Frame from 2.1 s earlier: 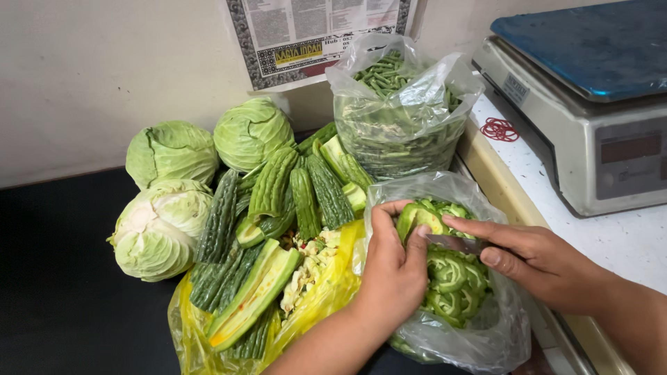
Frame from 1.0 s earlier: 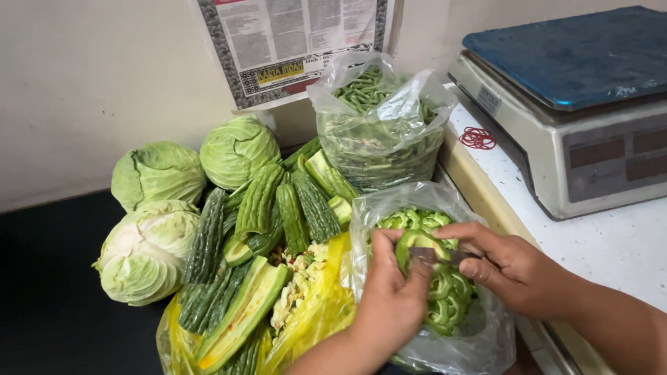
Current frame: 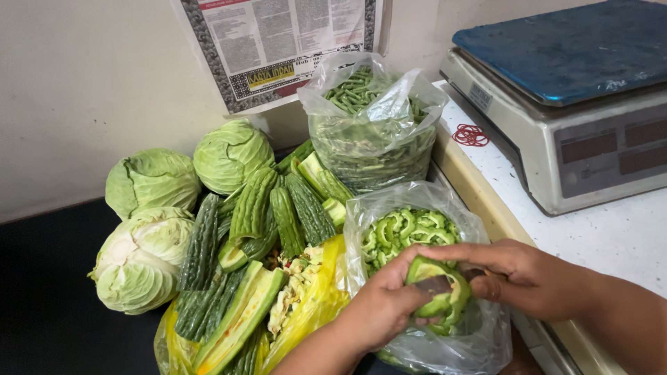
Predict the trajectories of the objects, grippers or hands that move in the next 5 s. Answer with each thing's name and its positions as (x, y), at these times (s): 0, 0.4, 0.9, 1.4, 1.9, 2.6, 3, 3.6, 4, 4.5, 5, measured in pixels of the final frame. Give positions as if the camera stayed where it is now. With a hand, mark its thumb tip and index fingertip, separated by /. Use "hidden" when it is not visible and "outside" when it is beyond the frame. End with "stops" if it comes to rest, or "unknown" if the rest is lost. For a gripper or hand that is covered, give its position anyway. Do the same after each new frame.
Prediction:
small kitchen knife: (450, 281) (452, 296) (441, 297) (444, 250) (443, 256) (436, 260) (443, 261) (443, 261) (441, 237) (434, 263) (435, 267)
bitter gourd piece: (435, 285) (442, 309) (441, 324) (392, 235) (396, 240) (419, 260) (427, 269) (433, 275) (390, 240) (394, 242) (394, 245)
left hand: (441, 284)/(451, 259) (437, 307)/(469, 273) (451, 323)/(460, 320) (402, 239)/(382, 222) (403, 247)/(382, 227) (431, 268)/(405, 248) (443, 273)/(427, 253) (430, 272)/(426, 265) (388, 235)/(387, 229) (395, 246)/(386, 227) (393, 247)/(383, 236)
right hand: (477, 290)/(430, 253) (469, 300)/(421, 276) (463, 299)/(445, 300) (458, 262)/(428, 230) (453, 267)/(424, 231) (450, 268)/(429, 237) (454, 268)/(432, 242) (456, 268)/(428, 246) (465, 255)/(436, 221) (445, 269)/(417, 230) (446, 275)/(419, 230)

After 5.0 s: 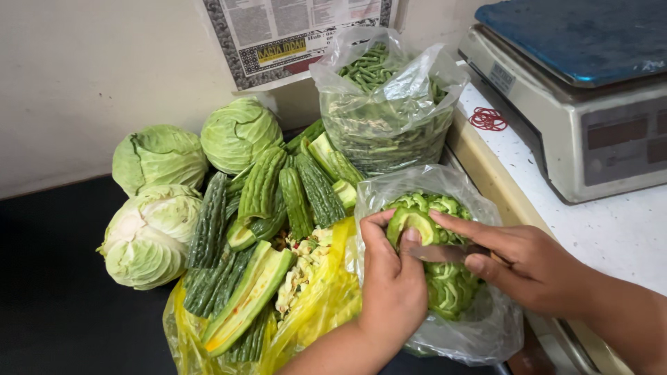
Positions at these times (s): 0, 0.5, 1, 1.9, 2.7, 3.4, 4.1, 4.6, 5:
small kitchen knife: (454, 253) (454, 250) (453, 250) (465, 245) (462, 248) (470, 269) (462, 235) (456, 236) (454, 237)
bitter gourd piece: (412, 229) (412, 229) (426, 238) (442, 251) (444, 252) (459, 280) (451, 271) (409, 220) (409, 221)
left hand: (410, 231)/(400, 219) (411, 235)/(400, 218) (429, 242)/(413, 227) (445, 252)/(432, 236) (444, 249)/(435, 243) (453, 286)/(467, 244) (452, 272)/(460, 255) (418, 227)/(406, 200) (420, 229)/(404, 205)
right hand: (467, 262)/(438, 214) (470, 260)/(439, 212) (462, 258)/(438, 213) (479, 256)/(446, 217) (473, 258)/(449, 224) (483, 276)/(440, 247) (480, 247)/(443, 231) (473, 250)/(440, 214) (467, 249)/(440, 212)

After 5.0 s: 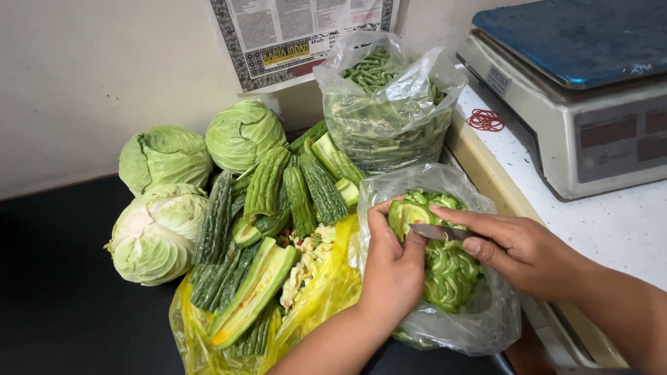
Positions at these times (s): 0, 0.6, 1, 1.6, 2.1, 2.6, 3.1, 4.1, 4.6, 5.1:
small kitchen knife: (452, 233) (454, 238) (459, 239) (459, 247) (456, 243) (458, 246) (460, 259) (457, 213) (463, 199) (462, 216)
bitter gourd piece: (410, 219) (425, 230) (431, 235) (412, 221) (432, 238) (446, 252) (448, 270) (392, 218) (400, 211) (405, 210)
left hand: (420, 226)/(404, 204) (436, 238)/(421, 224) (444, 248)/(429, 227) (415, 225)/(400, 211) (436, 243)/(419, 230) (445, 252)/(440, 243) (446, 270)/(467, 251) (392, 214)/(380, 202) (408, 212)/(393, 193) (413, 213)/(400, 195)
right hand: (466, 245)/(439, 210) (462, 247)/(439, 214) (469, 247)/(444, 222) (473, 253)/(439, 213) (467, 251)/(449, 222) (468, 254)/(444, 222) (479, 268)/(434, 239) (470, 230)/(434, 205) (482, 221)/(459, 186) (475, 229)/(452, 189)

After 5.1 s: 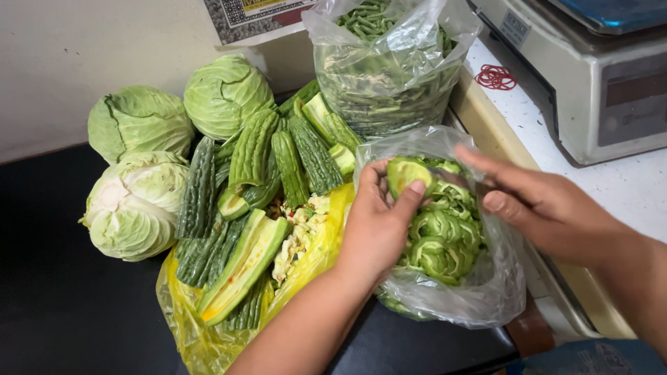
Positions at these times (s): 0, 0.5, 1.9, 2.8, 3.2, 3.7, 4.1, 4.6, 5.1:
small kitchen knife: (474, 186) (464, 199) (465, 206) (469, 213) (472, 216) (477, 195) (462, 215) stops
bitter gourd piece: (410, 179) (422, 185) (448, 211) (456, 221) (453, 228) (426, 195) (415, 189) stops
left hand: (419, 183)/(404, 162) (429, 191)/(419, 169) (446, 208)/(440, 198) (453, 220)/(463, 205) (445, 223)/(465, 209) (427, 190)/(429, 179) (417, 187)/(403, 182) (418, 193)/(398, 181) (417, 193)/(397, 182)
right hand: (488, 201)/(464, 156) (476, 211)/(451, 171) (478, 215)/(458, 184) (485, 223)/(452, 184) (495, 228)/(452, 195) (494, 209)/(462, 173) (481, 224)/(448, 187) stops

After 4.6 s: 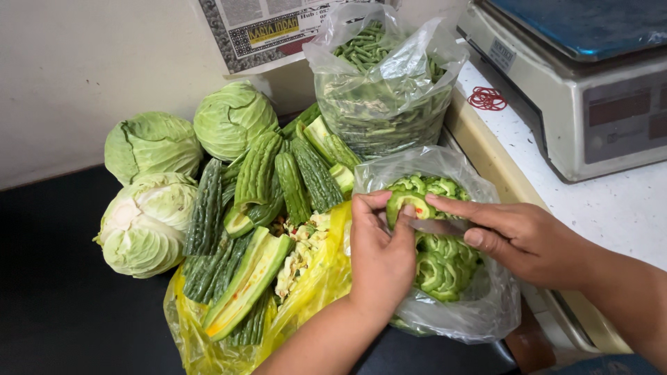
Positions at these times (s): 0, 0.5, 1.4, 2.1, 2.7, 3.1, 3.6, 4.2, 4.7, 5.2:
small kitchen knife: (453, 227) (451, 226) (455, 231) (455, 223) (459, 227) (457, 229) (460, 230) (465, 239) (459, 235) (463, 203)
bitter gourd piece: (409, 209) (409, 210) (419, 217) (443, 232) (426, 220) (439, 229) (451, 237) (458, 257) (460, 262) (450, 249)
left hand: (411, 209)/(391, 199) (409, 210)/(390, 199) (418, 219)/(403, 207) (446, 230)/(434, 217) (427, 214)/(416, 209) (441, 226)/(429, 217) (446, 236)/(439, 222) (447, 260)/(463, 232) (461, 257)/(468, 234) (451, 245)/(450, 236)
right hand: (467, 238)/(433, 199) (465, 238)/(434, 202) (465, 239)/(436, 200) (473, 236)/(451, 205) (476, 238)/(443, 197) (471, 234)/(452, 209) (479, 240)/(451, 201) (484, 244)/(444, 227) (485, 241)/(457, 236) (482, 217)/(453, 187)

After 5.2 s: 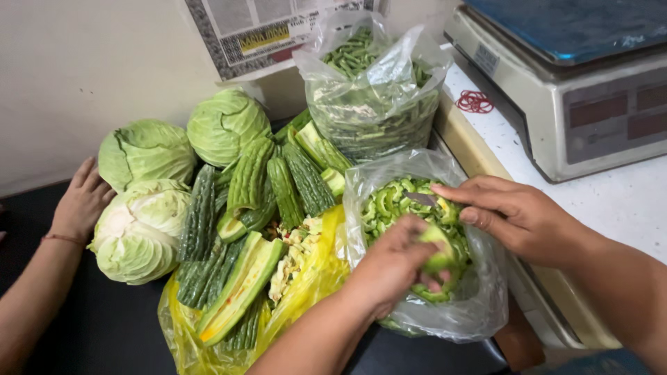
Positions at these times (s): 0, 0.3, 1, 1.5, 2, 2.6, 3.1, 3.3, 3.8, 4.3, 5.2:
small kitchen knife: (446, 205) (449, 203) (449, 207) (439, 223) (442, 230) (442, 225) (443, 217) (443, 223) (440, 229) stops
bitter gourd piece: (436, 250) (401, 209) (398, 210) (402, 212) (411, 217) (415, 218) (420, 225) (394, 208) (396, 209) (402, 216) (414, 220)
left hand: (437, 247)/(436, 237) (402, 214)/(396, 196) (406, 220)/(385, 190) (409, 222)/(388, 198) (415, 227)/(397, 203) (407, 219)/(397, 204) (416, 221)/(404, 209) (394, 208)/(384, 201) (400, 211)/(381, 201) (403, 219)/(387, 208) (408, 224)/(399, 212)
right hand: (465, 219)/(436, 189) (467, 219)/(438, 181) (460, 226)/(437, 184) (453, 235)/(425, 198) (454, 240)/(427, 201) (452, 234)/(434, 203) (454, 229)/(435, 199) (462, 236)/(432, 205) (454, 239)/(428, 203) (446, 237)/(424, 204) (452, 236)/(428, 204)

